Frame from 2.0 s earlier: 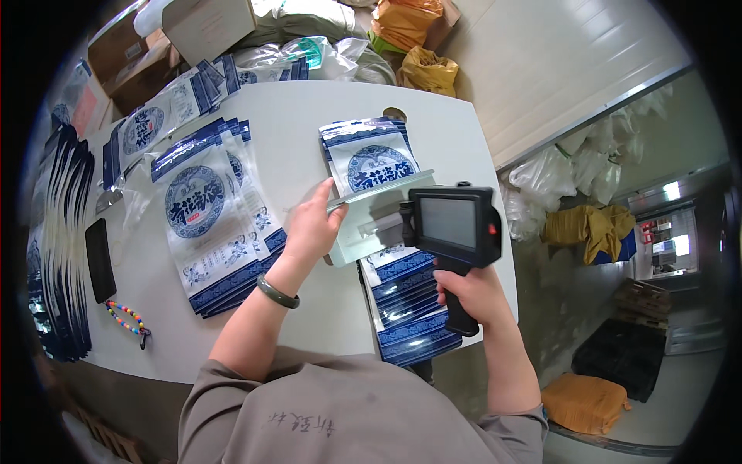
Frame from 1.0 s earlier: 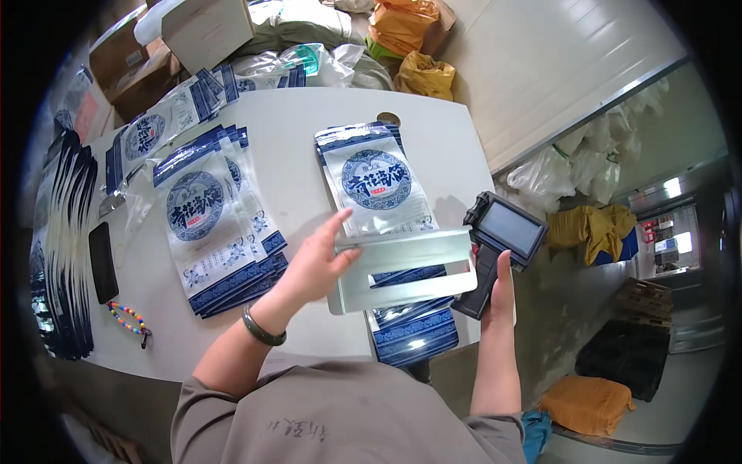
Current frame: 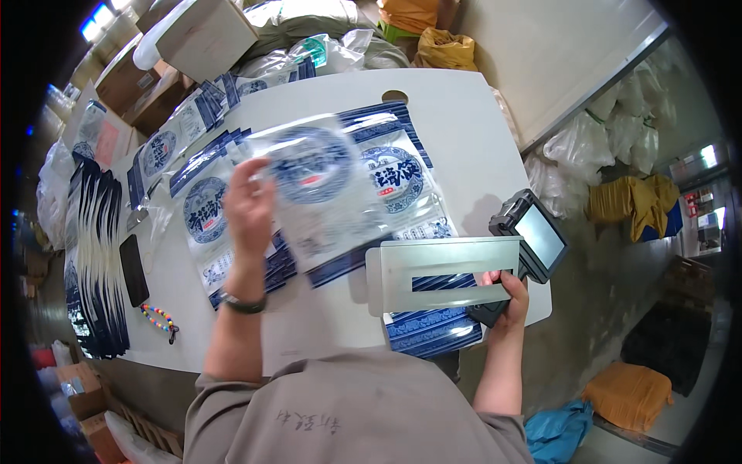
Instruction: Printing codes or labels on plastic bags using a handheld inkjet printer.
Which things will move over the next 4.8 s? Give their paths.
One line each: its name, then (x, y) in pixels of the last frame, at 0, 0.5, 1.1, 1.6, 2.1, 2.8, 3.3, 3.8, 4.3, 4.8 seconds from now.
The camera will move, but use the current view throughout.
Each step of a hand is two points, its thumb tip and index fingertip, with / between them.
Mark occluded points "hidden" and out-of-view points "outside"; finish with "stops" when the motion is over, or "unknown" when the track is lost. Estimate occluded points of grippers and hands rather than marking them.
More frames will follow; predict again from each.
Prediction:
black handheld inkjet printer: (527, 244) (525, 243) (523, 243) (522, 239) (517, 243) (478, 223) (400, 218) (529, 210) (528, 244) (524, 242)
slotted metal guide plate: (445, 274) (444, 275) (441, 277) (438, 275) (387, 205) (387, 206) (385, 207) (393, 207) (432, 273) (426, 291)
blue and white plastic bag: (318, 195) (229, 220) stops
blue and white plastic bag: (400, 195) (400, 195) (400, 195) (400, 195) (400, 195) (400, 195) (400, 195) (400, 195) (400, 195) (383, 191)
left hand: (270, 182)/(264, 162) (254, 243)/(255, 211) (377, 218)/(383, 184) (385, 264)/(383, 241) (339, 205)/(332, 198) (347, 203)/(335, 196) (351, 204)/(338, 194) (346, 205)/(337, 198) (361, 199)/(345, 211) (345, 173)/(326, 191)
right hand: (505, 273)/(496, 272) (506, 275)/(498, 272) (506, 274)/(495, 273) (522, 262)/(497, 260) (524, 259)/(493, 248) (453, 268)/(454, 253) (396, 263)/(403, 260) (502, 222)/(495, 231) (502, 274)/(492, 274) (498, 281)/(490, 272)

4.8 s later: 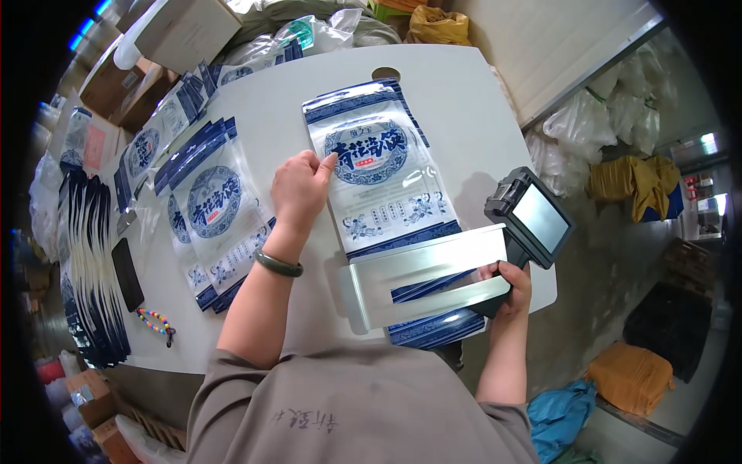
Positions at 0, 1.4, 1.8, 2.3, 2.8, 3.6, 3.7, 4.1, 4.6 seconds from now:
black handheld inkjet printer: (529, 226) (526, 226) (528, 230) (522, 225) (438, 179) (513, 160) (534, 172) (519, 210) (515, 209)
slotted metal guide plate: (427, 278) (428, 277) (387, 183) (380, 174) (374, 177) (377, 173) (393, 173) (426, 251) (424, 257)
blue and white plastic bag: (378, 174) (203, 203) stops
blue and white plastic bag: hidden (376, 155) (376, 155) (376, 155) (376, 155) (376, 155) (376, 155) (376, 155) (360, 161)
left hand: (336, 157)/(317, 177) (366, 235)/(362, 206) (328, 201)/(328, 192) (330, 179)/(324, 174) (335, 179)/(325, 175) (335, 180)/(329, 175) (339, 186)/(335, 181) (361, 220)/(353, 217) (327, 151)/(314, 160)
right hand: (502, 267)/(493, 257) (505, 263)/(494, 264) (527, 249)/(504, 232) (515, 251)/(495, 234) (427, 234)/(429, 224) (490, 178)/(491, 190) (517, 181)/(504, 189) (489, 250)/(484, 232) (490, 254)/(485, 234)

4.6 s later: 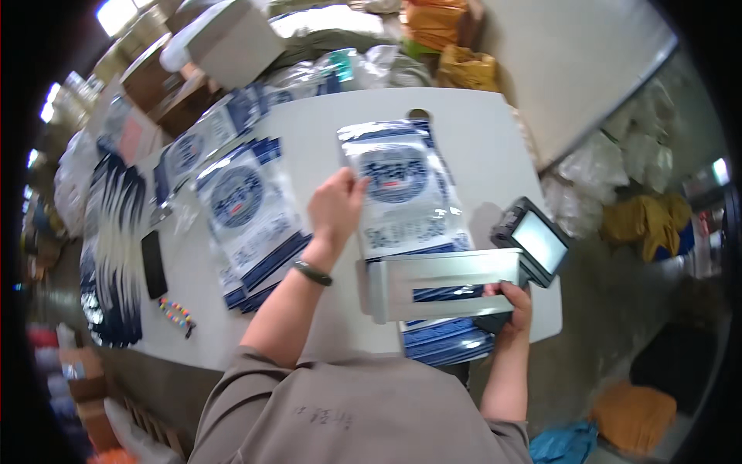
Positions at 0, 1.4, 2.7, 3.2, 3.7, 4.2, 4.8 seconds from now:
black handheld inkjet printer: (530, 247) (531, 251) (538, 248) (467, 214) (456, 207) (554, 230) (542, 257)
slotted metal guide plate: (445, 285) (444, 291) (421, 209) (414, 216) (416, 214) (447, 245) (460, 294)
blue and white plastic bag: (397, 193) (248, 224) stops
left hand: (369, 180)/(356, 186) (401, 256)/(400, 240) (380, 204)/(373, 194) (386, 205)/(377, 192) (390, 204)/(382, 192) (395, 224)/(394, 214) (383, 179)/(360, 190)
right hand: (504, 287)/(502, 269) (509, 290)/(500, 278) (498, 274)/(499, 250) (450, 254)/(451, 248) (456, 247)/(460, 249) (544, 235)/(526, 240) (518, 287)/(520, 261)

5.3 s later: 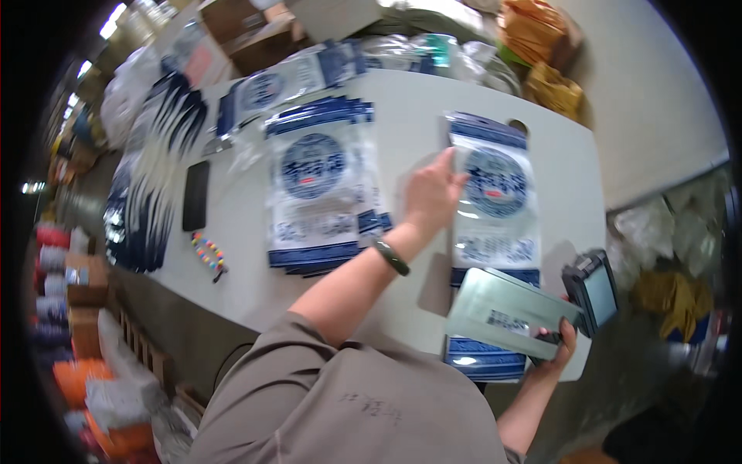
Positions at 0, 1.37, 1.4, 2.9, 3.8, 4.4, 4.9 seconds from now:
black handheld inkjet printer: (590, 297) (585, 294) (585, 294) (515, 226) (594, 291) (594, 299) (594, 300)
slotted metal guide plate: (512, 314) (500, 318) (506, 317) (485, 217) (511, 272) (514, 282) (522, 288)
blue and white plastic bag: (495, 203) (319, 225) (319, 225) (319, 225) (319, 225) (319, 225) hidden
blue and white plastic bag: hidden (499, 196) (499, 196) (499, 196) (499, 196) (489, 190) (332, 233)
left hand: (463, 175)/(454, 158) (473, 284)/(477, 264) (473, 287)/(476, 267) (464, 204)/(451, 182) (484, 244)/(480, 222) (463, 165)/(452, 160) (301, 192)/(299, 191)
right hand: (565, 322)/(565, 298) (561, 319)/(562, 296) (565, 317)/(562, 295) (496, 268)/(500, 268) (563, 303)/(565, 291) (565, 313)/(558, 312) (570, 316)/(563, 315)

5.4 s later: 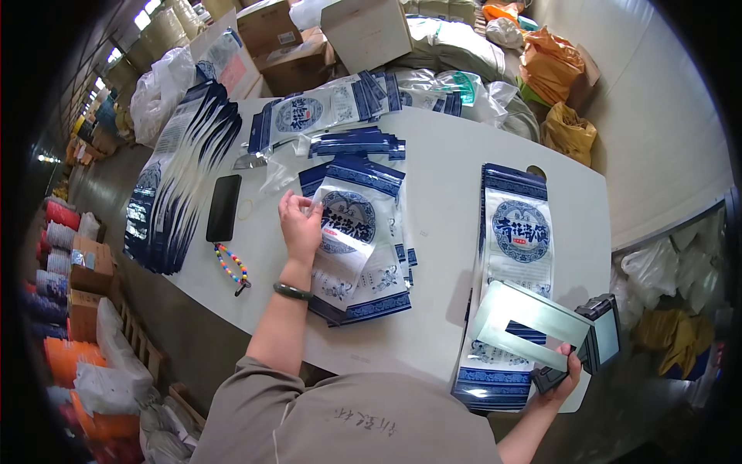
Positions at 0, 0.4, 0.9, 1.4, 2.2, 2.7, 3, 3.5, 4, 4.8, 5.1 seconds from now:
black handheld inkjet printer: (597, 336) (596, 338) (594, 337) (594, 334) (591, 336) (589, 339) (612, 368) (614, 348) (564, 291) (547, 272) (600, 307)
slotted metal guide plate: (530, 326) (525, 327) (522, 326) (524, 327) (513, 330) (517, 252) (508, 254) (509, 260) (504, 260) (506, 260) (511, 257)
blue and white plastic bag: (345, 237) (355, 222) (342, 216) stops
left hand: (317, 204)/(306, 203) (380, 242)/(358, 203) (395, 251)/(376, 197) (413, 224)/(395, 181) (493, 274)/(501, 254) (479, 240)/(479, 226) (472, 238)/(470, 225) (475, 241)/(473, 226) (480, 244)/(474, 226) stops
right hand: (575, 355)/(567, 351) (569, 355)/(563, 349) (567, 354)/(562, 347) (566, 356)/(562, 344) (567, 354)/(559, 351) (590, 354)/(571, 333) (590, 376)/(590, 345) (583, 353)/(583, 330) (535, 317)/(533, 309) (524, 302)/(526, 309) (575, 312)/(572, 316)

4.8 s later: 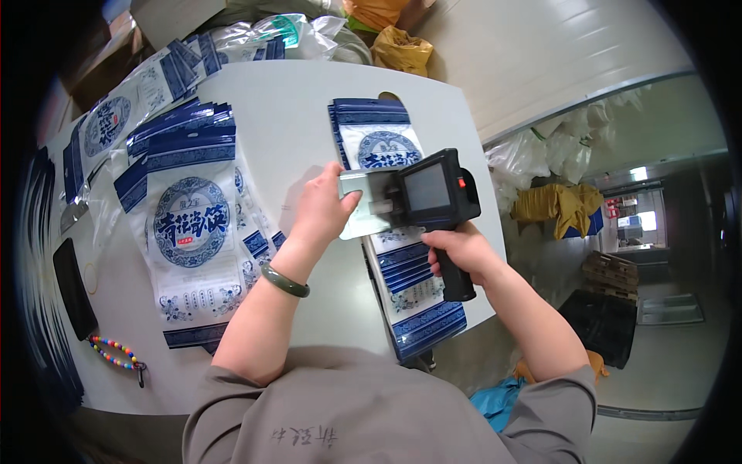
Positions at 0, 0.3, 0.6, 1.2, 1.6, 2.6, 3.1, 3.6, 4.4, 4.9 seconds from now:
black handheld inkjet printer: (436, 201) (499, 215) (504, 233) (500, 242) (500, 242) (502, 245) (483, 199) (495, 196) (502, 242) (458, 228)
slotted metal guide plate: (385, 201) (390, 196) (419, 244) (420, 275) (421, 281) (435, 276) (397, 217) (410, 246) (376, 218) (374, 220)
blue and white plastic bag: (388, 173) (388, 173) (388, 173) (366, 180) (375, 184) (180, 222) stops
left hand: (357, 194)/(343, 178) (353, 192)/(338, 177) (385, 230)/(372, 213) (342, 176)/(306, 164) (353, 171)/(338, 166) (272, 239)/(254, 213) (369, 263)/(359, 272) (357, 254)/(351, 229) (334, 222)/(317, 208) (341, 224)/(320, 215)
right hand: (423, 238)/(427, 243) (477, 228)/(472, 231) (481, 244)/(472, 242) (478, 262)/(471, 270) (478, 262)/(472, 270) (489, 261)/(485, 266) (460, 211)/(455, 213) (471, 218)/(462, 227) (483, 269)/(471, 253) (443, 265)/(434, 255)

